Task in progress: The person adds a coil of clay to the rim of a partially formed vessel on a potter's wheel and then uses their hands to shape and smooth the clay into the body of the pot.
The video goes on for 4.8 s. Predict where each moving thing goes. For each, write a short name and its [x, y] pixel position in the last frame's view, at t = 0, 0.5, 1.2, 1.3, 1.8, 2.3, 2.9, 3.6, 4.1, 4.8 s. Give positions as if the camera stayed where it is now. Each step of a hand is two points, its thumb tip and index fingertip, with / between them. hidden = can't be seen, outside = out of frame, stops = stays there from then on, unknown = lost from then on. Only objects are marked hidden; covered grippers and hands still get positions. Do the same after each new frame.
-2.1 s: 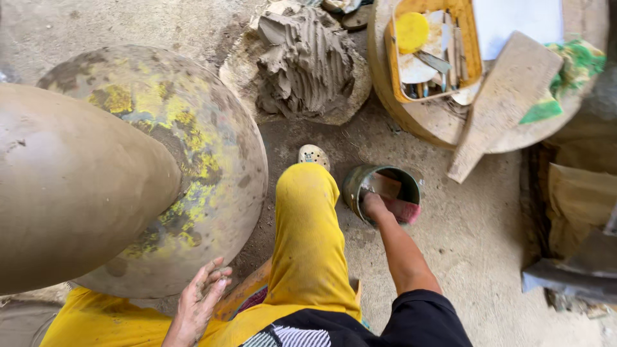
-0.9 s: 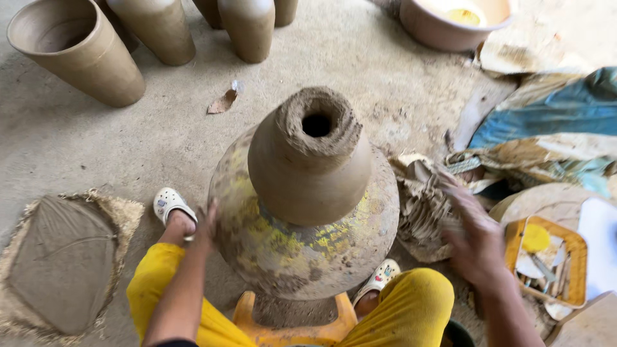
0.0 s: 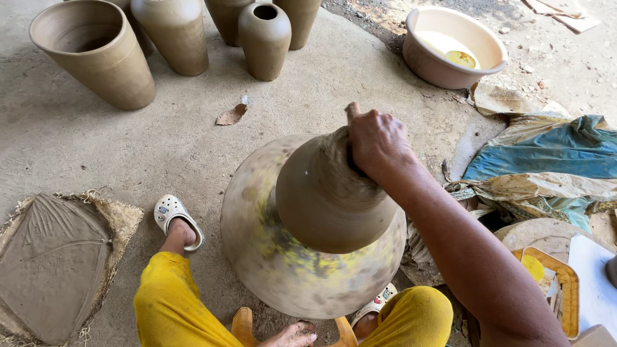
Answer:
clay vessel: [335, 190] [343, 183] [343, 178] [342, 177] [343, 182] [345, 179] [342, 176] [345, 178] stops
round yellow-speckled potter's wheel: [310, 246] [312, 241] [317, 240] [318, 237] [316, 238] [314, 236] [318, 238] [315, 238] [319, 237] [318, 233]
left hand: [299, 298]/[297, 304] [314, 321]/[311, 326] [236, 221]/[226, 223] [246, 248]/[234, 254] [326, 330]/[322, 335] [234, 205]/[213, 208] [327, 321]/[324, 326] [327, 329]/[322, 328] [327, 334]/[323, 327] [304, 289]/[303, 292]
right hand: [361, 134]/[360, 108] [367, 126]/[373, 104] [364, 123]/[370, 99] [365, 123]/[369, 98] [372, 127]/[375, 105] [369, 125]/[376, 102] [368, 128]/[378, 109] [377, 125]/[384, 100] [375, 127]/[383, 94] [376, 131]/[384, 97]

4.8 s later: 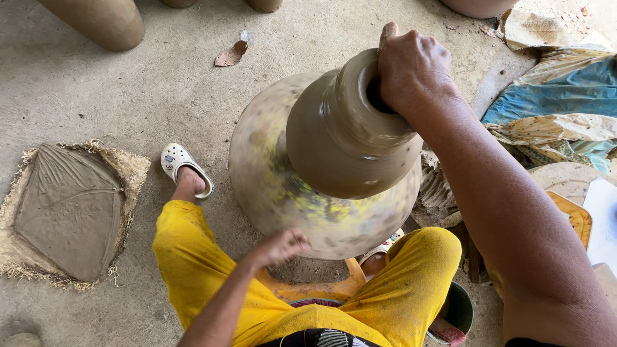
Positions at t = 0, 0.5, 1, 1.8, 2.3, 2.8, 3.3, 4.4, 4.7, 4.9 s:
clay vessel: [354, 127] [356, 126] [369, 131] [353, 130] [355, 130] [355, 127] [354, 126] [352, 127] [355, 125] [356, 122]
left hand: [308, 244]/[307, 246] [240, 181]/[229, 172] [268, 212]/[238, 211] [250, 203]/[225, 208] [255, 214]/[240, 226] [275, 232]/[270, 233] [250, 206]/[238, 210] [336, 280]/[332, 275] stops
right hand: [390, 74]/[401, 30] [393, 67]/[404, 28] [408, 84]/[419, 41] [387, 90]/[404, 62] [390, 90]/[406, 55] [389, 87]/[405, 47] [390, 85]/[404, 47] [387, 89]/[404, 50] [392, 87]/[408, 47] [392, 86]/[408, 44]

